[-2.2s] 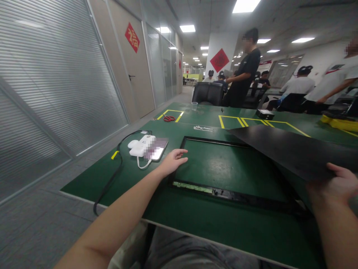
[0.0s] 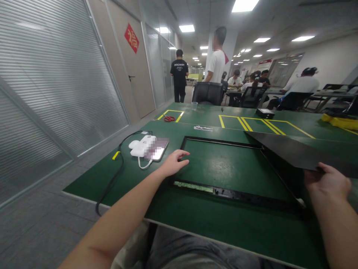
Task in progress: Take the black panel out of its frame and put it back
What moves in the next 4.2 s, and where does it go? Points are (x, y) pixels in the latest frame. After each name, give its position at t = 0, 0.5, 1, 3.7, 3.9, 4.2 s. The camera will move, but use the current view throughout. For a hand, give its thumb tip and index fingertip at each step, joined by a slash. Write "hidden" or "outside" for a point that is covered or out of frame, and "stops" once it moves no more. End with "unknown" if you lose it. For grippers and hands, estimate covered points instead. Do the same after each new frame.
black flat panel: hidden (277, 149) (246, 154) (229, 162) stops
left hand: (189, 162)/(190, 156) (186, 153)/(185, 147) (182, 152)/(185, 147) (188, 155)/(187, 149) (189, 155)/(187, 149) (186, 158)/(184, 152)

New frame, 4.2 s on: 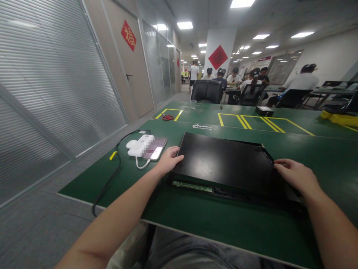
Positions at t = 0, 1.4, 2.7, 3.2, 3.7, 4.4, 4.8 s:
black flat panel: (228, 161) (228, 163) (226, 159) (223, 162) (223, 160) (228, 150) (232, 148)
left hand: (184, 158)/(183, 151) (178, 159)/(177, 155) (179, 151)/(178, 146) (182, 149)/(177, 145) (186, 154)/(186, 146) (182, 149)/(180, 134) (180, 147)/(182, 136)
right hand: (273, 165)/(273, 165) (284, 166)/(284, 167) (279, 173)/(277, 169) (278, 173)/(274, 169) (277, 171)/(273, 169) (280, 157)/(271, 155) (287, 159)/(277, 153)

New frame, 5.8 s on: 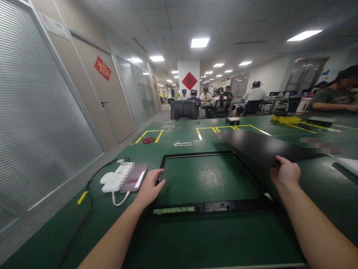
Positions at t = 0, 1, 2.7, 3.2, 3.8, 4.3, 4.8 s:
black flat panel: (266, 147) hidden (242, 151) (219, 158) (204, 166) (197, 167) (200, 168)
left hand: (164, 179)/(164, 172) (165, 183)/(168, 176) (163, 181)/(166, 174) (155, 168)/(158, 168) (150, 171)/(151, 167) (149, 171)/(153, 160) (155, 176)/(158, 161)

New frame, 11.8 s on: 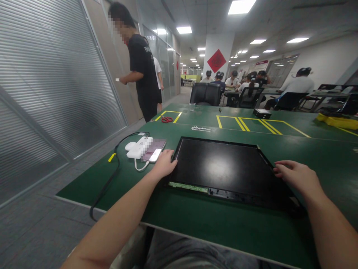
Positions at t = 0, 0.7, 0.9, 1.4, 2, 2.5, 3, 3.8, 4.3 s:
black flat panel: (225, 165) (225, 162) (226, 160) (226, 161) (225, 161) (225, 161) (226, 161) (224, 155) (234, 150)
right hand: (277, 165)/(275, 167) (276, 168)/(274, 170) (276, 167)/(275, 170) (275, 167)/(274, 170) (274, 168)/(272, 170) (274, 168)/(272, 169) (274, 168)/(272, 170) (272, 165)/(274, 166) (290, 159)/(286, 153)

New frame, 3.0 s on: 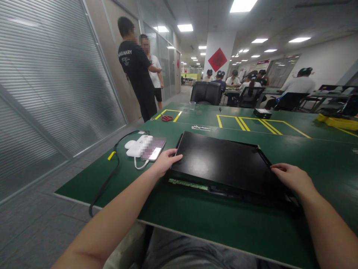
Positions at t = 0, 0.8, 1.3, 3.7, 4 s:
black flat panel: (225, 161) (224, 155) (234, 150) (299, 154) (299, 154)
left hand: (186, 156)/(183, 153) (184, 153)/(185, 145) (179, 149)/(180, 142) unknown
right hand: (273, 168)/(271, 170) (271, 165)/(272, 166) (289, 159)/(285, 154) (308, 171)/(339, 169) (304, 170)/(328, 171)

